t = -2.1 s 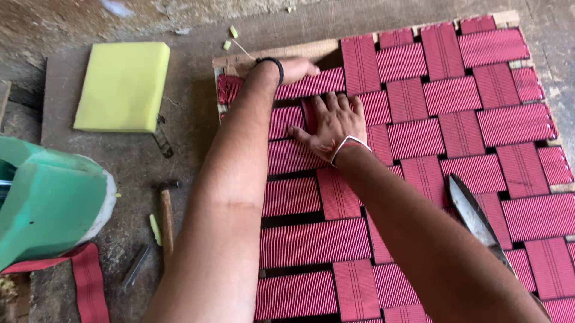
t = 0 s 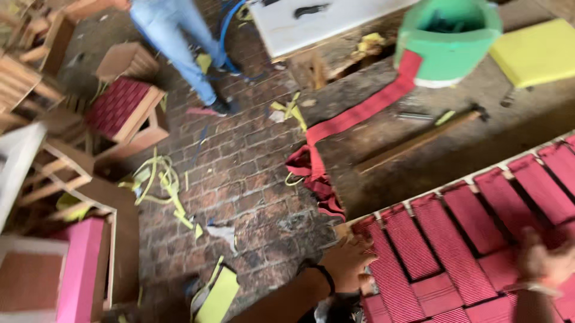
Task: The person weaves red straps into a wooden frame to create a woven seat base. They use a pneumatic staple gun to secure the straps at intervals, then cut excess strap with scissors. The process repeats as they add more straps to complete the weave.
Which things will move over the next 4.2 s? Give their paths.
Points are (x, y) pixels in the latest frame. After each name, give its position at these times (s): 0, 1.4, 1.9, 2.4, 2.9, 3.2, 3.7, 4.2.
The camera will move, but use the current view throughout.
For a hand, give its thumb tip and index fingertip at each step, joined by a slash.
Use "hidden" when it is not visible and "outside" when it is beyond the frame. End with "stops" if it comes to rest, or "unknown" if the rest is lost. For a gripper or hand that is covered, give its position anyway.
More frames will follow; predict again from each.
left hand: (370, 281)/(376, 257) outside outside outside (201, 316)/(228, 297) outside/(195, 296) outside/(250, 281) (200, 321)/(216, 285)
right hand: (516, 230)/(549, 225) outside (256, 319)/(257, 308) outside/(297, 322) (314, 305)/(315, 295) (349, 291)/(328, 282) (346, 285)/(344, 269) (343, 292)/(337, 288)

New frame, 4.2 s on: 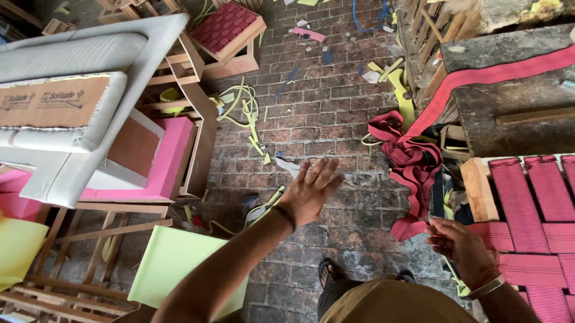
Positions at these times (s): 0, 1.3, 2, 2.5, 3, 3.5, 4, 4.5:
long red webbing strap: (413, 166) (413, 166) (413, 166) (413, 166) (413, 166) (413, 166) (413, 166) outside
left hand: (317, 199)/(342, 173) (364, 223)/(362, 210) (398, 243)/(403, 236) (471, 243)/(474, 239) (547, 248)/(547, 247) outside outside outside
right hand: (445, 224)/(433, 222) (409, 222)/(400, 221) (470, 267)/(457, 262) outside outside outside outside outside

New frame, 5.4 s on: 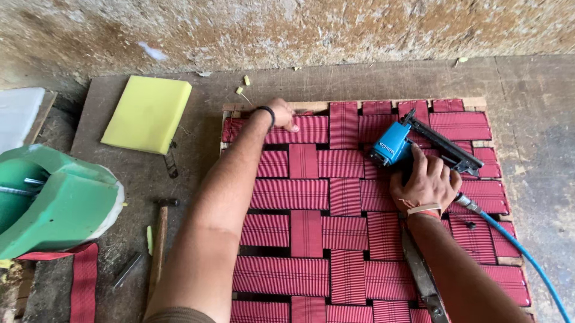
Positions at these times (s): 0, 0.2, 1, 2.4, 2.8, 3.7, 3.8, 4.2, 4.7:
blue pneumatic staple gun: (415, 148) (415, 149) (414, 149) (414, 149) (415, 148) (349, 106) (348, 106) (343, 106) (327, 103)
long red webbing strap: (304, 117) (304, 114) (313, 106) (315, 110) (321, 109) (335, 112) (337, 111) (337, 112) (327, 231)
left hand: (300, 131)/(296, 115) (302, 123)/(296, 114) (306, 100)/(308, 98) (303, 117)/(312, 110) (311, 100)/(314, 102) (318, 101)/(317, 101) (319, 102)/(318, 102) (316, 99)/(317, 97) (290, 98)/(297, 82)
right hand: (398, 174)/(416, 146) (399, 173)/(417, 146) (400, 175)/(419, 146) (400, 174)/(419, 146) (402, 175)/(424, 143) (341, 115)/(350, 125) (343, 117)/(352, 127) (337, 116)/(347, 126) (324, 116)/(333, 125)

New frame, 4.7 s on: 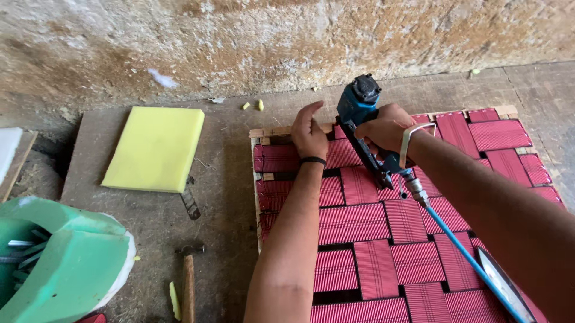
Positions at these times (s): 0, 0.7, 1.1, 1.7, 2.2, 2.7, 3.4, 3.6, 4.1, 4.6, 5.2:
blue pneumatic staple gun: (367, 121) (458, 169) (461, 174) outside stops
long red webbing strap: (340, 132) (340, 132) (340, 132) (340, 132) outside outside outside outside outside outside outside
left hand: (311, 119)/(319, 103) (321, 122)/(330, 101) (363, 194)/(343, 161) outside outside outside outside outside outside outside outside
right hand: (358, 135)/(370, 144) (441, 180)/(457, 187) (408, 165)/(434, 176) outside outside outside outside outside outside outside outside

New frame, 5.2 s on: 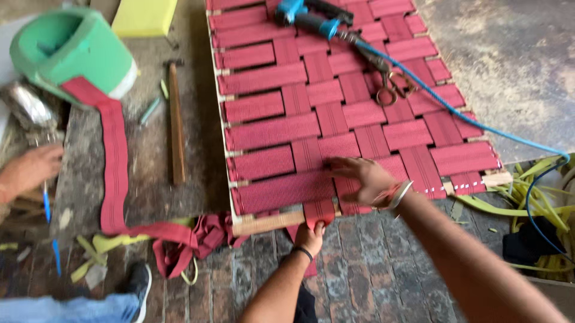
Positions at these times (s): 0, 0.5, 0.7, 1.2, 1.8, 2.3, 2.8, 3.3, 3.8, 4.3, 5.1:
blue pneumatic staple gun: (312, 17) (312, 17) outside (275, 48) (369, 236) (359, 239) (343, 244) (403, 205) (424, 140) stops
large metal scissors: (385, 74) (385, 74) (385, 74) (385, 74) (385, 74) (385, 74) (385, 74) (385, 74) (385, 74) (397, 61) (363, 208)
long red webbing strap: (319, 213) (333, 235) (345, 246) (342, 238) (337, 219) (342, 222) (342, 224) (328, 233) (312, 236) (314, 230) (324, 235)
left hand: (326, 217)/(324, 221) (237, 192)/(232, 191) (73, 176)/(65, 176) (290, 213)/(288, 210) (334, 216)/(329, 217) (335, 218)/(330, 214) (338, 223)/(332, 215) (331, 244)/(336, 244) (309, 229)/(309, 233) (313, 225)/(306, 237) (318, 225)/(314, 231)
right hand: (338, 194)/(330, 161) (329, 72)/(334, 37) (323, 56)/(316, 15) (313, 92)/(313, 74) (371, 258)/(382, 267) (363, 260)/(369, 256) (345, 272)/(361, 272) (407, 241)/(410, 212) (409, 126)/(404, 109) (384, 76)/(383, 88) (394, 215)/(395, 208)

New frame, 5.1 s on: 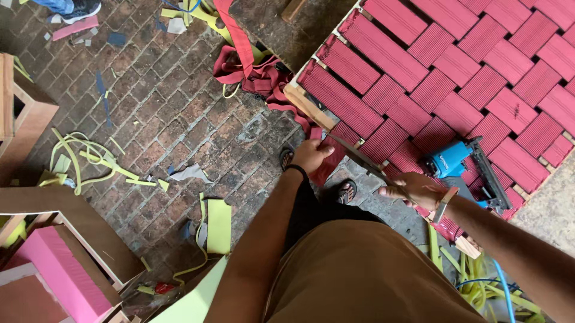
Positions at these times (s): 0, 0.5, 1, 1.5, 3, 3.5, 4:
large metal scissors: (370, 168) (370, 166) (365, 164) (494, 80) (485, 77) stops
long red webbing strap: (328, 160) (329, 162) (316, 172) (303, 134) (360, 73) (376, 62) (363, 71)
left hand: (333, 148)/(326, 149) (334, 150)/(328, 150) (323, 163)/(314, 157) (312, 111)/(305, 108) (343, 102)/(367, 77) (379, 64)/(400, 41) (356, 96)/(372, 71)
right hand: (382, 193)/(387, 194) (378, 197)/(392, 200) (370, 185)/(379, 187) (452, 101)/(453, 111) (361, 110)/(363, 110) unknown

